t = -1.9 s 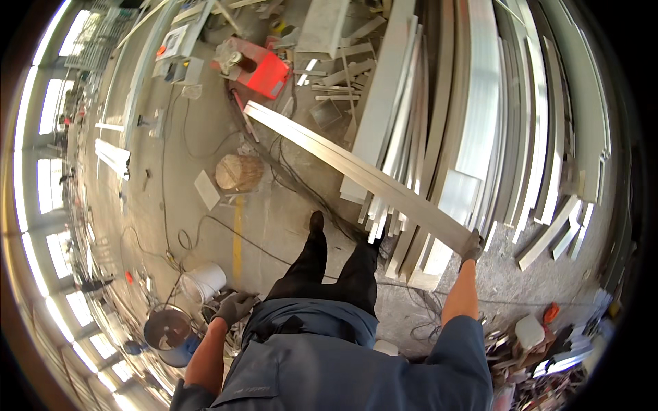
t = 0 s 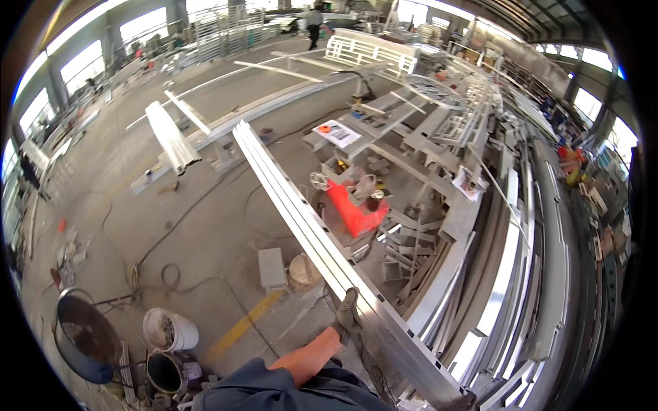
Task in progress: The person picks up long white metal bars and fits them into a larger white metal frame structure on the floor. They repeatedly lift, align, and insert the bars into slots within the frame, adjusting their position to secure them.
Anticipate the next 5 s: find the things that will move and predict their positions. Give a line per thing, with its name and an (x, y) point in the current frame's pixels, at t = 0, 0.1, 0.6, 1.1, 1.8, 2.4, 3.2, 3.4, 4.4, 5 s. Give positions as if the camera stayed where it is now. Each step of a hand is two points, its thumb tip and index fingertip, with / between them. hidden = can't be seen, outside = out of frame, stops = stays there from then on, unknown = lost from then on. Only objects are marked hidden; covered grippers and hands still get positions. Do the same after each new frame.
white slotted metal rails: (334, 265) (313, 257) (187, 212) (121, 238) (123, 207) (147, 158) (192, 104) (204, 97) (252, 64) (263, 65)
left hand: (351, 293)/(368, 292) (335, 287)/(353, 285) (226, 253)/(229, 242) (129, 229)/(139, 222) (118, 215)/(128, 211) (147, 162)/(156, 163) (206, 91)/(212, 94) (217, 84)/(224, 85) (271, 54)/(273, 59) (277, 56)/(279, 61)
right hand: (467, 388)/(468, 388) (457, 385)/(457, 384) (355, 320)/(357, 315) (226, 243)/(226, 218) (188, 183)/(185, 168) (205, 152)/(208, 138) (246, 118)/(250, 113) (252, 112)/(255, 108) (294, 79)/(295, 81) (302, 81)/(303, 80)

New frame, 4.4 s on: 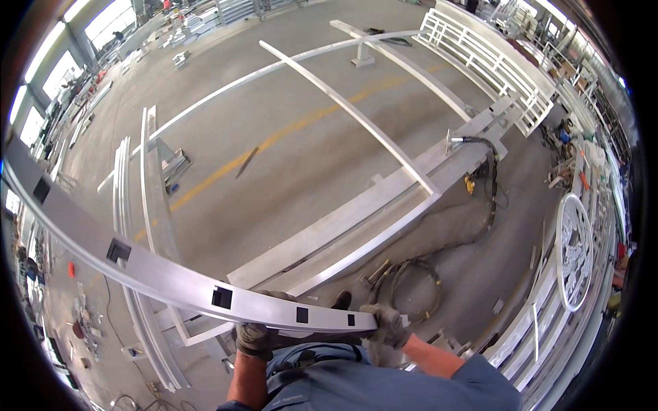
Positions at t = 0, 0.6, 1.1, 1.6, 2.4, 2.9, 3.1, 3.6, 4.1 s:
white slotted metal rails: (195, 293) (258, 206) (294, 121) (281, 96) (301, 57) (315, 49) (317, 44) (326, 32) (314, 28)
white slotted metal rail: hidden hidden hidden hidden hidden hidden (306, 44) (306, 58) (314, 43)
left hand: (258, 326)/(278, 304) (302, 238)/(315, 223) (314, 167)/(324, 172) (290, 118)/(300, 127) (306, 62)/(314, 69) (320, 53)/(326, 61) (312, 53)/(317, 59) (311, 65)/(313, 73) (319, 50)/(322, 54)
right hand: (359, 333)/(360, 319) (384, 303)/(391, 281) (351, 256)/(375, 255) (301, 189)/(322, 191) (315, 91)/(331, 100) (328, 57)/(332, 68) (323, 52)/(331, 63) (321, 31)/(327, 39) (301, 28)/(305, 37)

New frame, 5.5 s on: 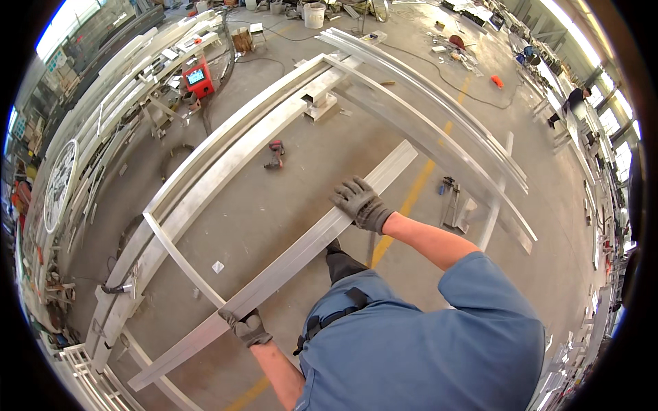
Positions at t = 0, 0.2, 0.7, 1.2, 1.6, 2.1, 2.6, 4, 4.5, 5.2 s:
white slotted metal rails: (293, 259) (294, 228) (284, 179) (243, 172) (252, 157) (305, 117) (308, 108) (323, 80) stops
bundle of white square metal tubes: hidden hidden hidden hidden hidden hidden hidden (395, 95) (406, 102) (421, 120)
left hand: (221, 313)/(224, 303) (227, 272)/(230, 265) (246, 204)/(256, 195) (254, 146)/(258, 147) (262, 130)/(268, 129) (304, 150)/(293, 164) (297, 112)/(288, 120) (354, 51)/(351, 49) (346, 54)/(344, 56) (339, 61)/(335, 63)
right hand: (349, 211)/(336, 198) (358, 181)/(347, 165) (358, 126)/(345, 109) (336, 89)/(323, 77) (334, 84)/(321, 74) (318, 101)/(315, 102) (338, 94)/(333, 91) (410, 86)/(405, 89) (411, 94)/(407, 97) (408, 97)/(404, 99)

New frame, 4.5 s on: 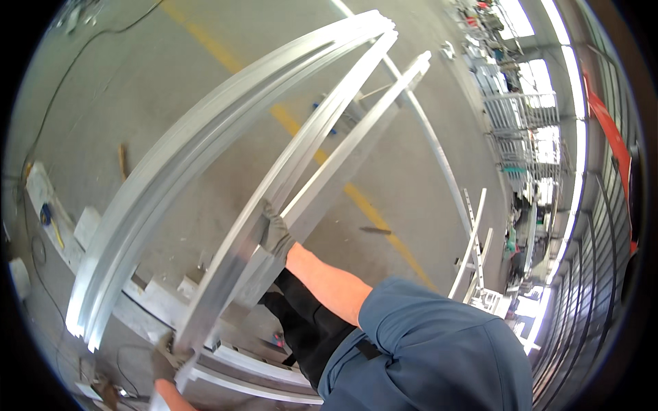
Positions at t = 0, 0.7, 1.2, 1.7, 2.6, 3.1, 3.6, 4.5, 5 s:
white slotted metal rails: (252, 364) (252, 364) (252, 364) (252, 364) (252, 364) (252, 364) (252, 364) (296, 387) (269, 383)
bundle of white square metal tubes: (262, 206) (321, 203) (329, 321) (340, 322) (343, 284) (322, 270) (316, 264) (316, 264) (321, 277)
left hand: (191, 353)/(170, 336) (238, 371)/(216, 362) (290, 392)/(273, 369) (311, 386)/(304, 376) (337, 331)/(321, 321) (310, 314)/(288, 302) (328, 376)/(313, 394) (322, 380)/(311, 385) (283, 373)/(260, 386)
right hand: (267, 204)/(255, 202) (308, 241)/(295, 238) (401, 220)/(387, 221) (401, 218)/(386, 222) (377, 224)/(368, 229) (355, 223)/(345, 227) (337, 284)/(341, 276) (256, 368)/(237, 371) (311, 306)/(298, 287)

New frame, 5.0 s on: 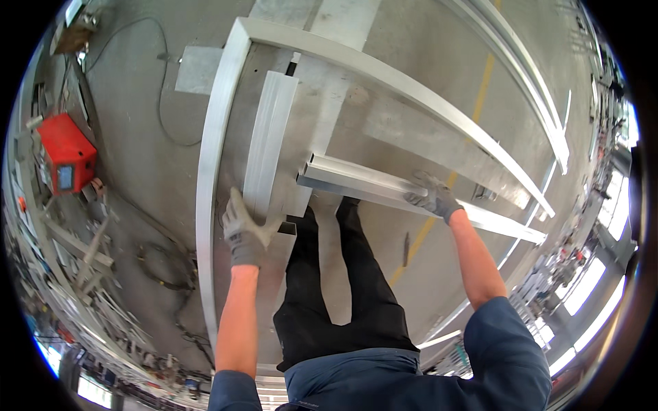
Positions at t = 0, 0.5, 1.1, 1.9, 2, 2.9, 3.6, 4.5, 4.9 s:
white slotted metal rails: (257, 195) (247, 225) (244, 211) (259, 215) (260, 216) (273, 214) (296, 202) (297, 202) (313, 210)
white slotted metal rail: hidden (309, 180) (296, 166) (349, 105) (351, 106) (396, 136) stops
white square metal tube: hidden hidden hidden (413, 163) (415, 163) (418, 174) (410, 182) (403, 176) (395, 168)
left hand: (274, 213)/(229, 189) (259, 200)/(219, 178) (260, 206)/(216, 186) (267, 192)/(238, 160) (266, 193)/(240, 160) (278, 183)/(260, 167) (291, 140)/(272, 107) (290, 143)/(274, 104) (307, 144)/(291, 105)
right hand: (408, 198)/(416, 174) (407, 205)/(407, 178) (420, 208)/(415, 187) (422, 172)/(414, 150) (422, 170)/(413, 150) (423, 178)/(416, 162) (474, 204)/(470, 191) (467, 195)/(465, 179) (464, 190)/(463, 172)

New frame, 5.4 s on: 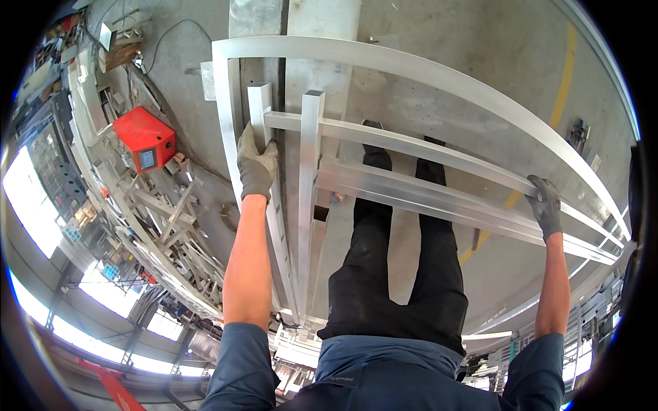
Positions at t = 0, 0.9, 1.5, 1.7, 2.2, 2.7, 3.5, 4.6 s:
white slotted metal rail: (273, 211) (280, 203) (275, 205) (277, 205) (277, 204) (278, 202) (275, 205) (287, 200)
left hand: (272, 142)/(251, 123) (276, 150)/(271, 132) (269, 151)/(256, 129) (268, 149)/(252, 128) (269, 149)/(254, 122) stops
right hand: (531, 198)/(532, 177) (536, 199)/(537, 179) (533, 204)/(533, 182) (532, 204)/(533, 181) (532, 201)/(531, 179) (526, 204)/(526, 181) (502, 186)/(495, 161) (508, 182)/(501, 160)

